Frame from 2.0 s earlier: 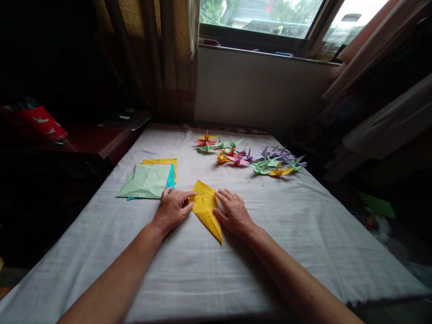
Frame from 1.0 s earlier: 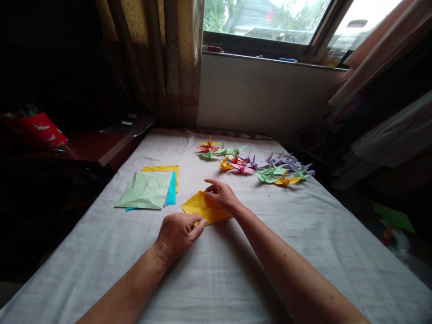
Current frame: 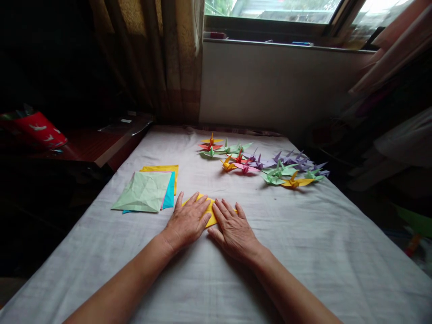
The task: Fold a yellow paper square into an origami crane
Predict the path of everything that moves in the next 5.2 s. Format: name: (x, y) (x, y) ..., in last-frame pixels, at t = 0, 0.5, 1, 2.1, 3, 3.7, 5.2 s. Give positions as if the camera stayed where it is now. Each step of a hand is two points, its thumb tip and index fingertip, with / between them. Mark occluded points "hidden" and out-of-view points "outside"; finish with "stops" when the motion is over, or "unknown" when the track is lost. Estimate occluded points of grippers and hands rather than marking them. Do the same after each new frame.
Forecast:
yellow folded origami paper: (208, 211) (207, 212) (207, 212) (204, 214) (205, 214) (200, 218) (209, 215)
left hand: (207, 215)/(210, 204) (204, 215)/(206, 198) (205, 214)/(206, 198) (187, 210)/(192, 202) (190, 212)/(195, 201) (187, 228)/(191, 217) (196, 214)/(201, 205)
right hand: (207, 229)/(211, 206) (217, 229)/(224, 206) (211, 231)/(217, 206) (219, 226)/(218, 209) (225, 223)/(223, 206) (216, 223)/(209, 211) (219, 229)/(225, 208)

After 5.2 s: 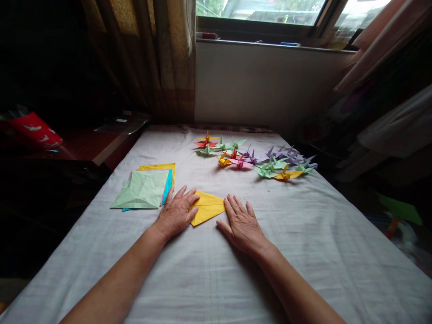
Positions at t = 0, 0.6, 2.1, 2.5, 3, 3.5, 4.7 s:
yellow folded origami paper: (205, 207) (205, 207) (197, 210) (203, 211) (210, 210) (210, 210) (212, 205)
left hand: (195, 208)/(199, 199) (212, 210)/(214, 196) (184, 209)/(190, 205) (186, 213)/(194, 210) (199, 223)/(200, 215) (197, 239)/(201, 212) (195, 209)/(196, 206)
right hand: (217, 221)/(222, 201) (218, 221)/(224, 201) (208, 220)/(203, 206) (221, 220)/(216, 226) (232, 227)/(226, 230) (230, 230)/(225, 229) (232, 227)/(234, 232)

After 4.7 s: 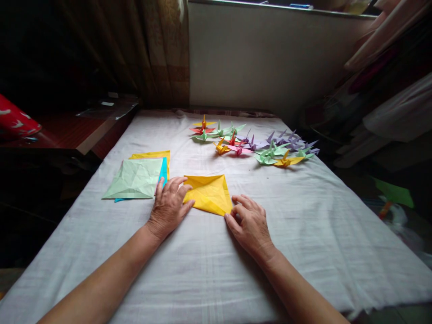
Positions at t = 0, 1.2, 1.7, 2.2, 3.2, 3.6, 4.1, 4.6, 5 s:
yellow folded origami paper: (208, 193) (207, 192) (207, 192) (206, 193) (211, 192) (212, 192) (216, 195) (217, 199) (221, 202)
left hand: (191, 198)/(192, 195) (212, 228)/(217, 211) (207, 228)/(213, 214) (181, 216)/(186, 205) (204, 211)/(202, 203) (206, 206)/(208, 195) (204, 217)/(212, 213) (205, 221)/(211, 215) (201, 219)/(211, 216)
right hand: (229, 215)/(231, 219) (231, 214)/(225, 213) (229, 217)/(221, 216) (229, 216)/(221, 215) (238, 193)/(224, 187) (231, 199)/(226, 200) (232, 211)/(228, 215) (239, 209)/(232, 209) (242, 215)/(238, 217)

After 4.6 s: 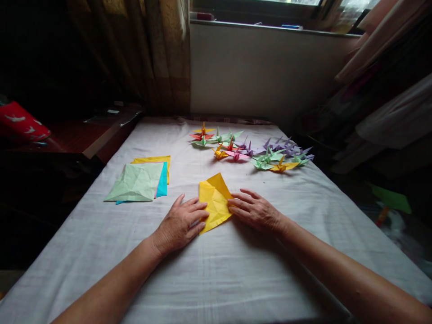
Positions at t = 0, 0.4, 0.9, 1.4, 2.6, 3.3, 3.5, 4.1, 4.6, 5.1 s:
left hand: (202, 223)/(209, 218) (199, 222)/(209, 219) (199, 225)/(199, 228) (198, 226)/(203, 221) (205, 226)/(214, 222) (204, 226)/(213, 222) (205, 227)/(214, 222) (191, 242)/(201, 234) (195, 213)/(197, 212) (200, 190)/(207, 188)
right hand: (236, 212)/(229, 212) (238, 218)/(235, 220) (230, 199)/(231, 203) (228, 198)/(230, 203) (215, 211)/(224, 203) (239, 196)/(235, 186) (218, 214)/(213, 196) (213, 217)/(212, 197) (218, 213)/(214, 193) (228, 230)/(220, 219)

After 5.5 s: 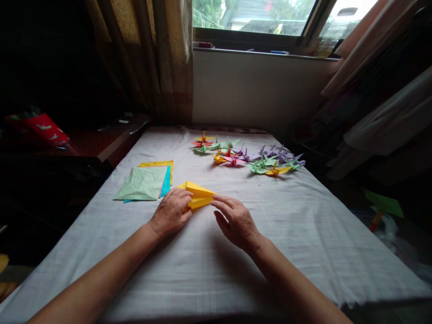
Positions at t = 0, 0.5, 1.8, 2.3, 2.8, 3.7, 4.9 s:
left hand: (188, 209)/(192, 206) (197, 229)/(191, 222) (185, 219)/(193, 213) (187, 217)/(192, 218) (189, 211)/(192, 213) (204, 228)/(209, 214) (202, 228)/(208, 215)
right hand: (217, 212)/(209, 205) (215, 212)/(209, 209) (215, 215)/(211, 215) (214, 215)/(211, 217) (221, 215)/(221, 220) (220, 210)/(222, 214) (219, 210)/(222, 207)

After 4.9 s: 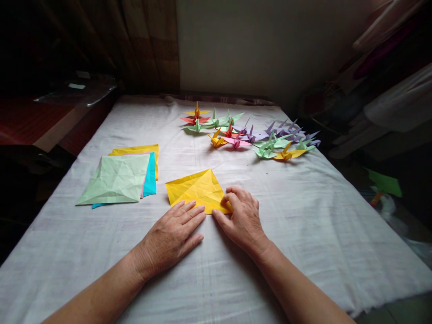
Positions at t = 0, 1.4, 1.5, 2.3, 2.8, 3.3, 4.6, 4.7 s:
yellow folded origami paper: (198, 191) (202, 196) (202, 197) (197, 212) stops
left hand: (200, 236)/(207, 217) (187, 219)/(193, 209) (188, 217)/(194, 210) (187, 226)/(193, 215) (181, 239)/(190, 218) (185, 236)/(186, 226) (187, 227)/(186, 222) (183, 214)/(186, 208)
right hand: (219, 210)/(223, 206) (231, 213)/(222, 205) (232, 210)/(219, 198) (211, 227)/(207, 228) (214, 207)/(215, 207) (206, 202)/(207, 198) (219, 199)/(217, 195) (215, 208)/(211, 199)

